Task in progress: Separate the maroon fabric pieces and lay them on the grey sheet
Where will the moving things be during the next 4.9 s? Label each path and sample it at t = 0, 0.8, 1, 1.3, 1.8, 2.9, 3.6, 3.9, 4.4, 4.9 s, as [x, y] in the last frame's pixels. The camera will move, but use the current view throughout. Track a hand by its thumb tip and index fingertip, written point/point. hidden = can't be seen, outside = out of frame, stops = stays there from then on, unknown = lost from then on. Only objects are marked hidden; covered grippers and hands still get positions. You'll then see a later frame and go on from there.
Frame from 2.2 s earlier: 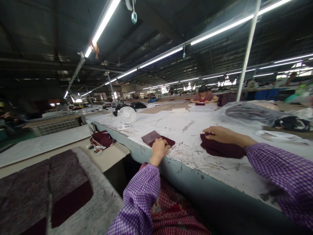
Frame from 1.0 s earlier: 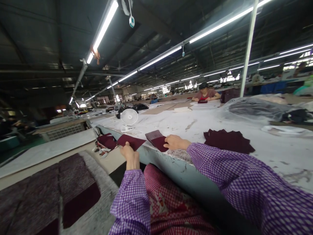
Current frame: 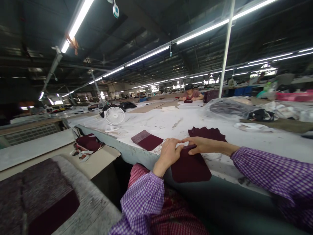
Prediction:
left hand: [182, 146]/[183, 143] [186, 149]/[192, 149] [186, 149]/[192, 149] [186, 149]/[192, 150] [185, 150]/[192, 150] [171, 149]/[176, 151] [171, 150]/[174, 150] [168, 150]/[171, 152] [166, 150]/[169, 152] [160, 148]/[159, 146]
right hand: [189, 153]/[180, 143] [199, 147]/[197, 150] [199, 148]/[197, 150] [199, 151]/[197, 153] [197, 150]/[191, 153] [191, 148]/[180, 146] [189, 151]/[177, 152] [188, 150]/[177, 152] [188, 150]/[176, 151] [182, 152]/[171, 150]

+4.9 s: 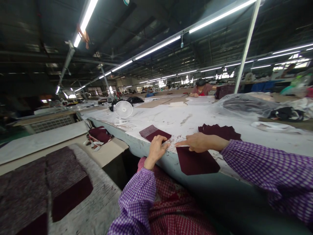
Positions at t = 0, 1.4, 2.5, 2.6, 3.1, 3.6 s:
maroon fabric piece: [197, 161] [224, 132] stops
maroon fabric piece: hidden [160, 133] [113, 135] [111, 135] [186, 145] [202, 163]
left hand: [168, 143]/[167, 141] [158, 138]/[161, 138] unknown
right hand: [191, 148]/[180, 145] [177, 130]/[172, 132] [158, 139]/[158, 137] [158, 139]/[158, 137] [183, 136]/[180, 134] [203, 148]/[195, 139]

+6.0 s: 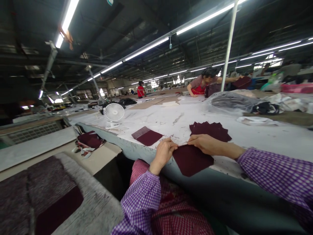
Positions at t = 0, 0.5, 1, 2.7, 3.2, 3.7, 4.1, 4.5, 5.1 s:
maroon fabric piece: [192, 159] [191, 160] [190, 161] [209, 130] stops
maroon fabric piece: hidden hidden hidden [148, 133] [146, 134] [96, 142] [174, 142] [191, 159] [202, 160]
left hand: [176, 146]/[179, 147] [176, 146]/[178, 150] [171, 148]/[172, 150] [147, 137]/[149, 137] [147, 135]/[143, 134] [103, 141]/[98, 144] [172, 149]/[179, 145] [184, 143]/[184, 139] [187, 144]/[191, 144]

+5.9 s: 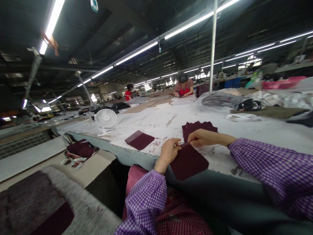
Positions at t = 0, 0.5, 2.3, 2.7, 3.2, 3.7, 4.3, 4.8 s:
maroon fabric piece: [189, 162] [190, 162] [187, 163] [186, 164] [186, 163] [187, 162] [196, 135] [199, 130]
stack of maroon fabric pieces: [139, 140] [139, 140] [139, 140] [139, 140] [139, 140] [139, 140] [144, 139] [146, 139]
left hand: [180, 147]/[182, 142] [180, 147]/[185, 144] [171, 150]/[174, 150] [168, 148]/[170, 150] [166, 150]/[167, 152] [152, 144]/[149, 140] [142, 141]/[144, 142] [140, 135]/[141, 137]
right hand: [192, 144]/[193, 146] [191, 141]/[189, 144] [191, 147]/[183, 150] [186, 147]/[174, 151] [187, 146]/[175, 151] [180, 149]/[171, 146] [196, 127]/[196, 127] [162, 138]/[158, 125]

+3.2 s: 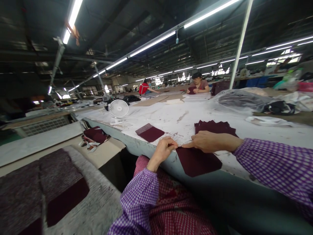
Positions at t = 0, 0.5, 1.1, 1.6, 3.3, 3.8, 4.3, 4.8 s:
maroon fabric piece: [198, 161] [199, 160] [210, 134] [216, 129] stops
maroon fabric piece: hidden hidden hidden hidden hidden [171, 137] [142, 133] [164, 125]
stack of maroon fabric pieces: [150, 133] [150, 133] [155, 132] [159, 132] [171, 134] [171, 137] stops
left hand: [176, 146]/[177, 148] [162, 138]/[159, 134] [153, 134]/[154, 135] [152, 128]/[153, 130] [177, 140]/[173, 136] [166, 131]/[166, 135] [139, 127]/[141, 130] [162, 130]/[165, 126]
right hand: [199, 144]/[185, 148] [191, 147]/[182, 142] [210, 126]/[210, 127] [174, 134]/[170, 119] [176, 129]/[178, 128] [177, 140]/[174, 138] [178, 139]/[174, 136] [190, 126]/[187, 140]

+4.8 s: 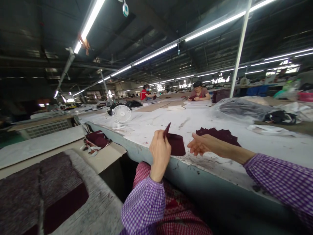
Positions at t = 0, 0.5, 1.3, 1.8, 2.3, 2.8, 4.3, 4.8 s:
maroon fabric piece: [167, 132] [201, 165] [207, 170] [207, 170] [208, 170] [205, 169] [205, 169] [205, 148]
left hand: [165, 137]/[167, 132] [196, 148]/[194, 145] [202, 152]/[207, 152] [202, 152]/[207, 153] [200, 152]/[207, 154] [191, 152]/[194, 153] [177, 150]/[180, 150] [179, 152]/[178, 147]
right hand: [192, 133]/[189, 147] [203, 156]/[197, 144] [215, 151]/[210, 153] [216, 151]/[212, 153] [219, 152]/[213, 154] [214, 156]/[206, 159] [202, 150]/[186, 154] [206, 138]/[201, 137]

